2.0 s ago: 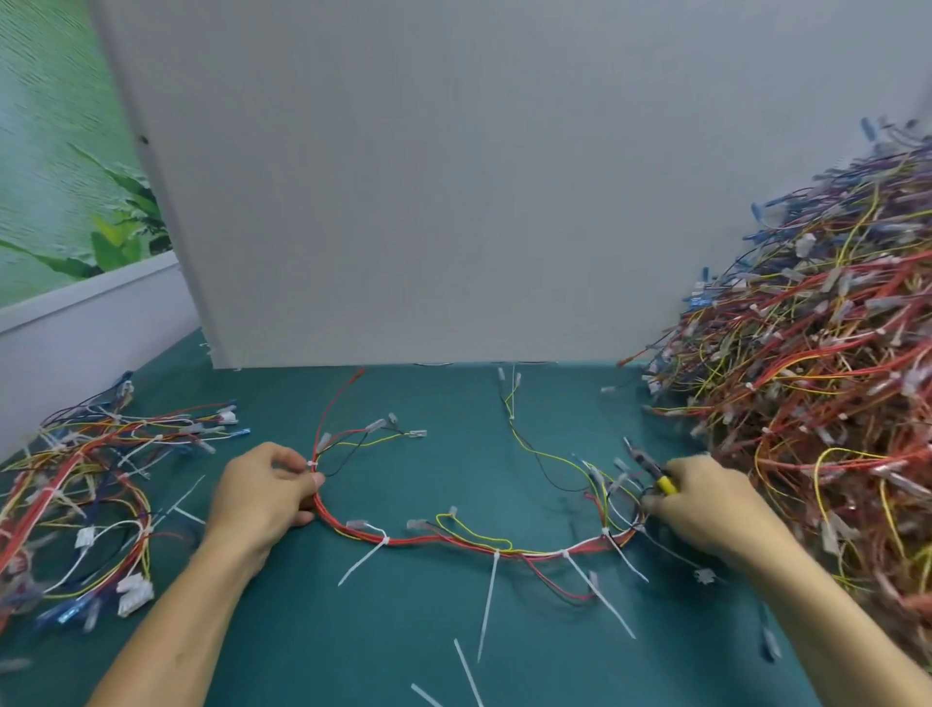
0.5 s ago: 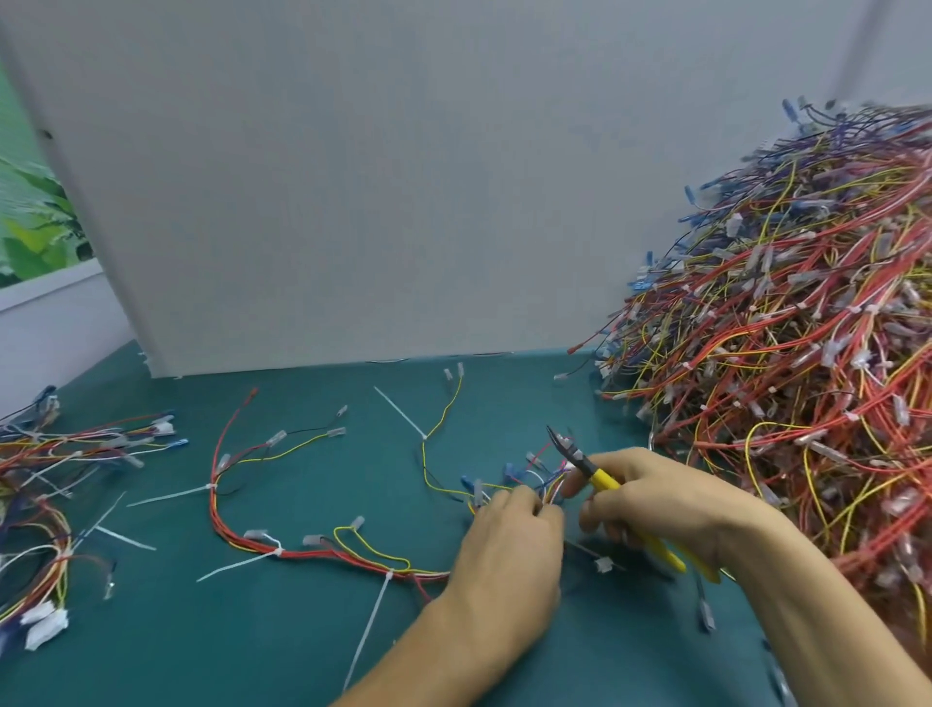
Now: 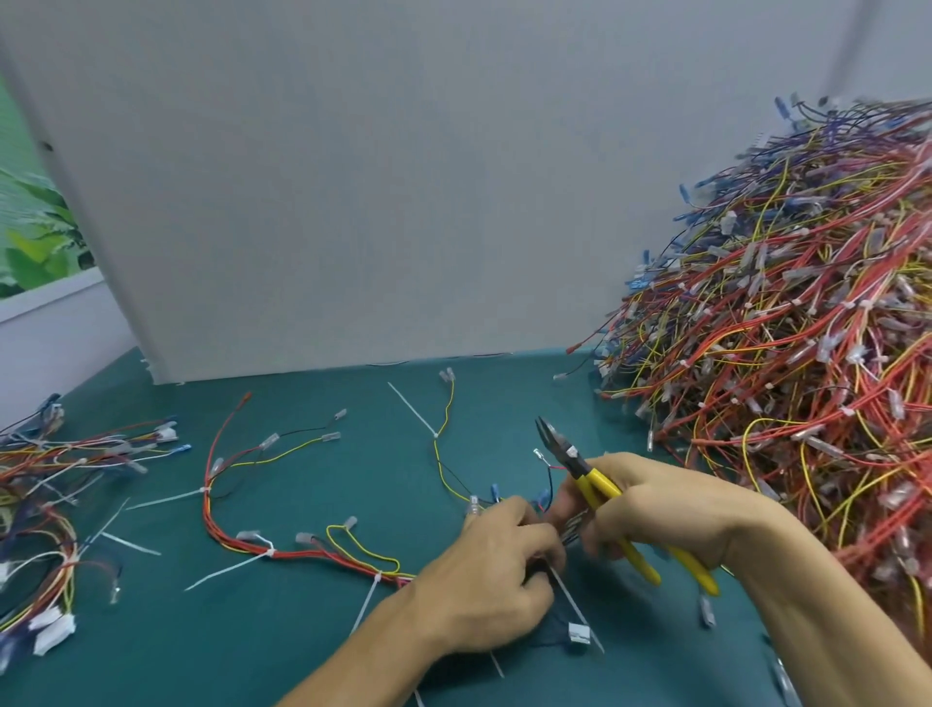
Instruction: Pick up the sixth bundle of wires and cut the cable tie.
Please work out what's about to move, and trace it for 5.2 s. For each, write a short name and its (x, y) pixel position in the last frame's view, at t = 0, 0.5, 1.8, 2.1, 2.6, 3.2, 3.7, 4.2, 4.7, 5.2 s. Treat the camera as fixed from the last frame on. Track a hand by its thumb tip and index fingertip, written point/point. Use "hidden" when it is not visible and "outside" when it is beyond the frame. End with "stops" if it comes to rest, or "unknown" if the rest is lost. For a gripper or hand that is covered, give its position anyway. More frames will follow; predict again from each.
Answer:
red and yellow wire bundle: (382, 574) (377, 577) (371, 576) (370, 576) (370, 577) (353, 567) (403, 579) (327, 558) stops
yellow-handled cutters: (594, 485) (589, 500) (613, 548) (612, 548) (608, 549) (606, 551) (556, 518) (548, 553) (545, 553) (541, 550)
bunch of white cable tie tails: (574, 605) (532, 520) (512, 514) (513, 515) (514, 514) (508, 503) (475, 537) (439, 574) (443, 545) (439, 538)
left hand: (541, 560)/(567, 561) (547, 546)/(544, 541) (523, 533)/(519, 521) (524, 535)/(520, 523) (527, 536)/(521, 525) (521, 523)/(514, 512) (390, 512)/(419, 522) (463, 571)/(479, 558) (467, 554)/(473, 554) (464, 550)/(469, 546)
right hand: (594, 545)/(565, 529) (597, 541)/(563, 535) (631, 560)/(599, 529) (628, 557)/(596, 526) (623, 559)/(593, 528) (617, 554)/(650, 555) (579, 542)/(550, 502) (593, 582)/(587, 557) (602, 570)/(578, 546) (607, 549)/(576, 535)

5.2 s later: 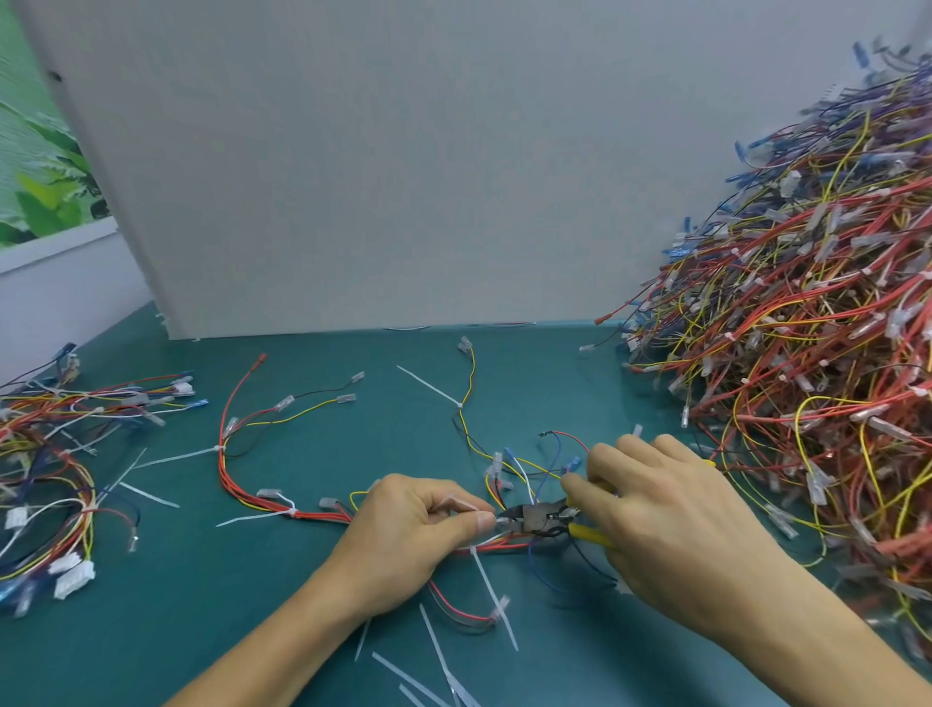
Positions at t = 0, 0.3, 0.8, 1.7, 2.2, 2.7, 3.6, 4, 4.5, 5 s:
red and yellow wire bundle: (347, 519) (347, 519) (424, 552) (456, 547) (449, 559) (446, 562) (408, 564) (403, 564) (418, 569) (420, 561)
yellow-handled cutters: (571, 522) (570, 521) (576, 514) (569, 528) (556, 545) (553, 548) (551, 554) (496, 531) (500, 547) (501, 535)
bunch of white cable tie tails: (463, 504) (465, 503) (426, 459) (462, 506) (461, 504) (461, 506) (364, 422) (379, 526) (385, 527) (394, 505)
left hand: (492, 517)/(497, 513) (492, 514)/(497, 515) (447, 468)/(448, 499) (476, 507)/(476, 523) (471, 514)/(473, 522) (474, 517)/(474, 525) (395, 443)/(394, 442) (365, 553)/(379, 549) (416, 538)/(411, 547) (414, 529)/(407, 541)
right hand: (641, 524)/(609, 508) (642, 529)/(616, 518) (605, 530)/(604, 511) (579, 536)/(560, 505) (571, 555)/(552, 519) (577, 564)/(552, 537) (583, 569)/(589, 543) (510, 534)/(509, 508) (532, 549)/(515, 527) (525, 544)/(522, 520)

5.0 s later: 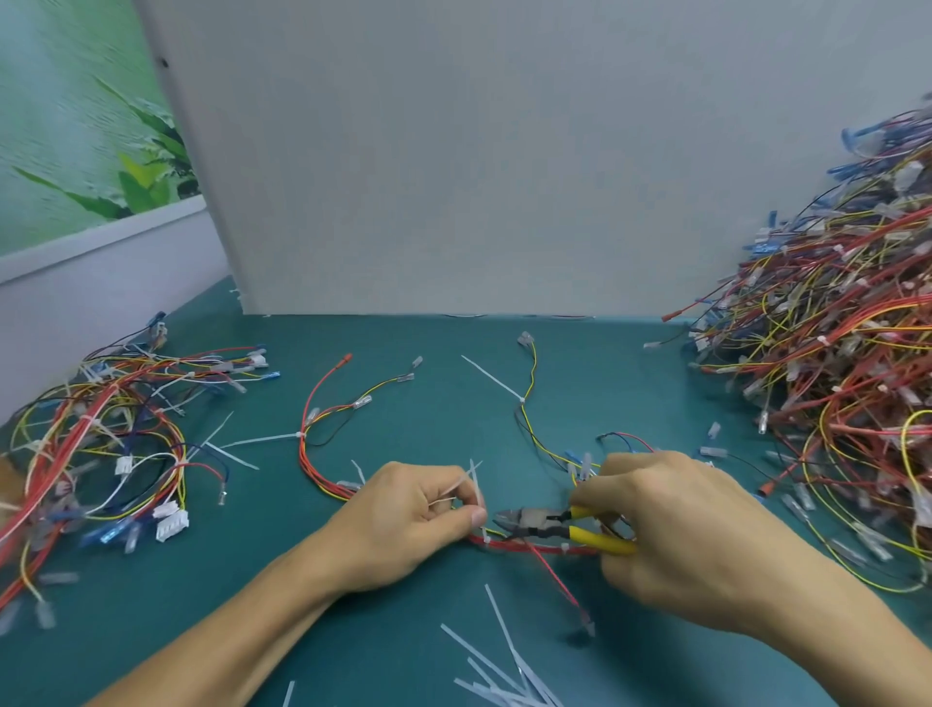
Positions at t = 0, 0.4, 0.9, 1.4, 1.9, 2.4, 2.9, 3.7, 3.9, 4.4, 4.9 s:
red and yellow wire bundle: (489, 542) (484, 539) (481, 539) (480, 538) (477, 541) (525, 553) (566, 576) (434, 535) (431, 534) (431, 535) (491, 541)
yellow-handled cutters: (571, 525) (566, 539) (563, 538) (556, 542) (555, 552) (553, 531) (546, 506) (514, 534) (509, 534) (507, 540) (504, 522)
bunch of white cable tie tails: (463, 485) (465, 482) (464, 482) (464, 483) (460, 473) (270, 341) (422, 484) (436, 477) (437, 474) (438, 474) (285, 378)
single white cable tie tail: hidden hidden hidden hidden hidden (234, 337) (234, 494) stops
left hand: (482, 510)/(475, 522) (480, 509)/(473, 522) (480, 509)/(471, 526) (481, 508)/(472, 527) (481, 504)/(468, 516) (309, 355)/(315, 385) (409, 516)/(449, 499) (440, 500)/(435, 515) (441, 500)/(436, 515) (440, 500)/(435, 516) (308, 375)/(292, 410)
right hand: (596, 536)/(592, 513) (592, 541)/(588, 524) (610, 551)/(602, 542) (644, 611)/(627, 582) (587, 571)/(596, 554) (544, 537)/(571, 512) (537, 516)/(552, 487) (522, 536)/(541, 511) (517, 535)/(537, 513) (520, 530)/(545, 514) (513, 529)/(518, 505)

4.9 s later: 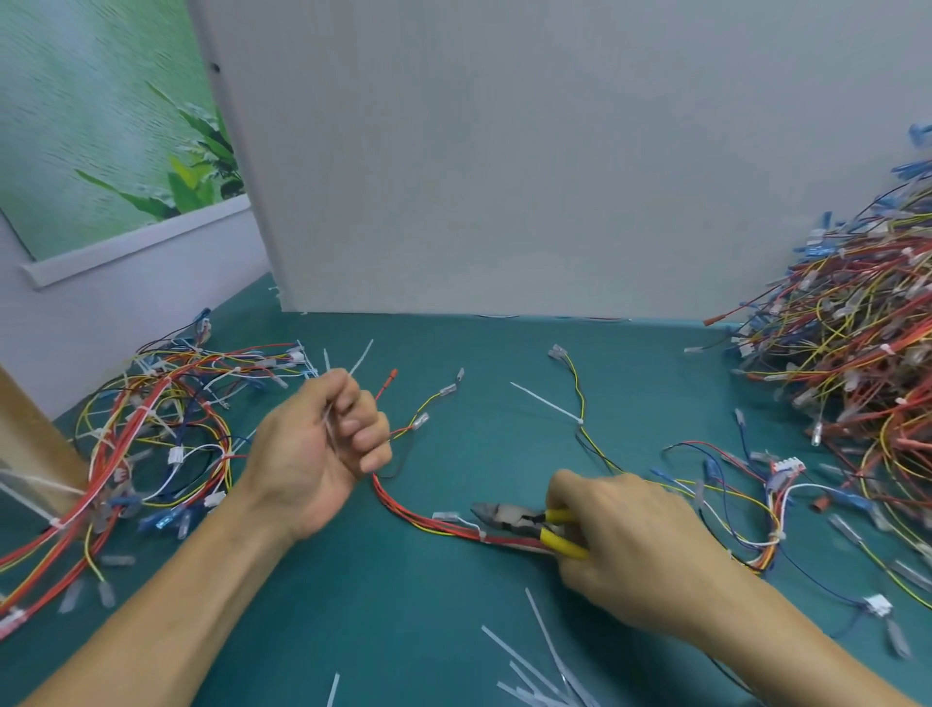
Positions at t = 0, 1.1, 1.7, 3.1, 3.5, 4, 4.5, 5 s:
red and yellow wire bundle: (532, 545) (699, 648) (585, 633) (600, 636) (715, 651) (728, 666) (745, 669) (758, 693)
yellow-handled cutters: (545, 526) (622, 540) (539, 551) (545, 545) (585, 445) (582, 503) (661, 482) (670, 519)
bunch of white cable tie tails: (332, 376) (427, 520) (463, 487) (439, 421) (450, 433) (499, 536) (547, 477) (571, 466)
left hand: (353, 373)/(339, 408) (451, 541)/(457, 534) (472, 500)/(454, 540) (447, 444)/(439, 480) (484, 459)/(495, 456) (498, 538)/(526, 522) (570, 504)/(589, 450) (602, 484)/(590, 489)
right hand: (553, 534)/(560, 510) (641, 561)/(648, 537) (547, 553)/(551, 518) (554, 533)/(562, 520) (597, 461)/(598, 445) (596, 529)/(586, 513) (669, 499)/(674, 497) (698, 526)/(700, 519)

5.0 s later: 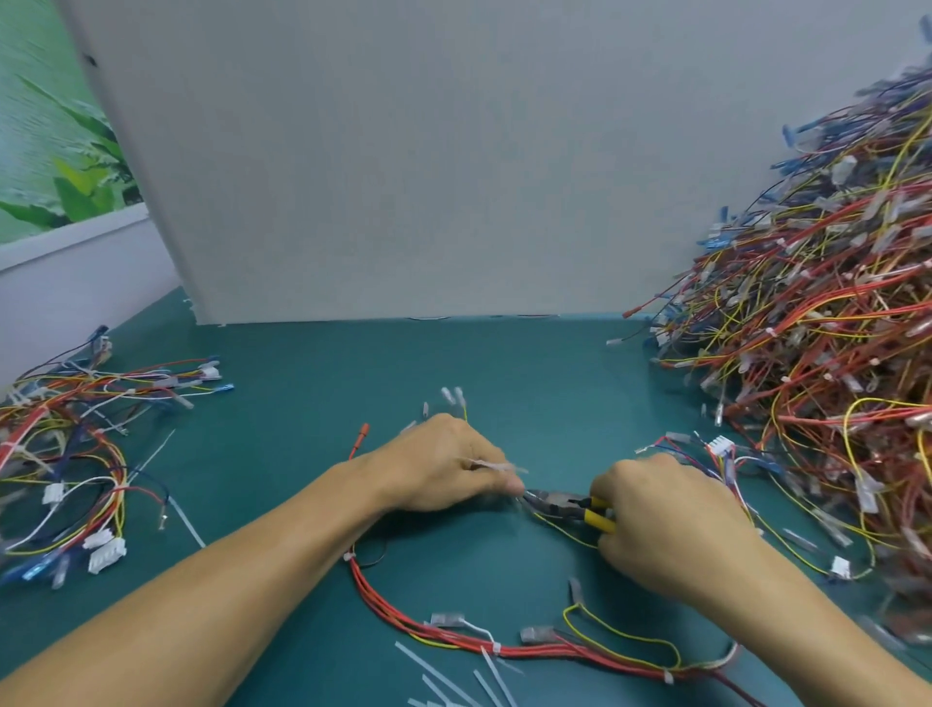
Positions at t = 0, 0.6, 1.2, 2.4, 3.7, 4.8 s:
red and yellow wire bundle: (663, 672) (663, 679) (651, 680) (462, 651) (558, 555) (525, 574)
yellow-handled cutters: (587, 510) (579, 507) (566, 512) (489, 612) (495, 464) (640, 438)
bunch of white cable tie tails: (492, 466) (504, 445) (507, 445) (382, 667) (443, 625) (443, 625)
left hand: (521, 481)/(512, 487) (525, 458)/(504, 489) (526, 463)/(492, 491) (411, 690)/(385, 627) (360, 619)/(332, 490) (364, 445)/(365, 455)
right hand: (612, 514)/(614, 507) (597, 513)/(611, 510) (594, 511)/(605, 506) (465, 650)/(479, 597) (474, 479)/(487, 488) (638, 463)/(650, 461)

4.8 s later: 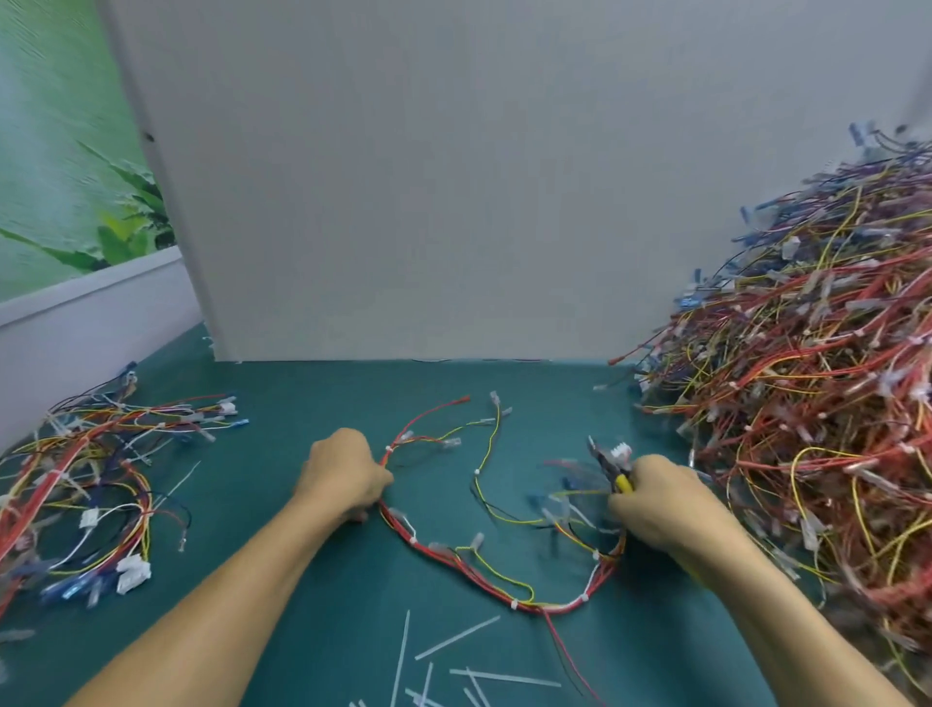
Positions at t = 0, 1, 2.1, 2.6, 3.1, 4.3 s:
red and yellow wire bundle: (513, 602) (478, 489) (522, 454) (433, 401) (506, 348) (517, 473)
yellow-handled cutters: (619, 478) (633, 439) (579, 416) (720, 319) (608, 368) (658, 390)
left hand: (369, 479)/(369, 488) (308, 453)/(309, 448) (516, 450)/(526, 451) (436, 315)/(458, 307) (505, 363)/(528, 342) (341, 538)/(364, 518)
right hand: (617, 501)/(628, 500) (610, 448)/(625, 457) (557, 423)/(569, 420) (675, 274)/(674, 310) (563, 344)/(557, 361) (609, 396)/(628, 397)

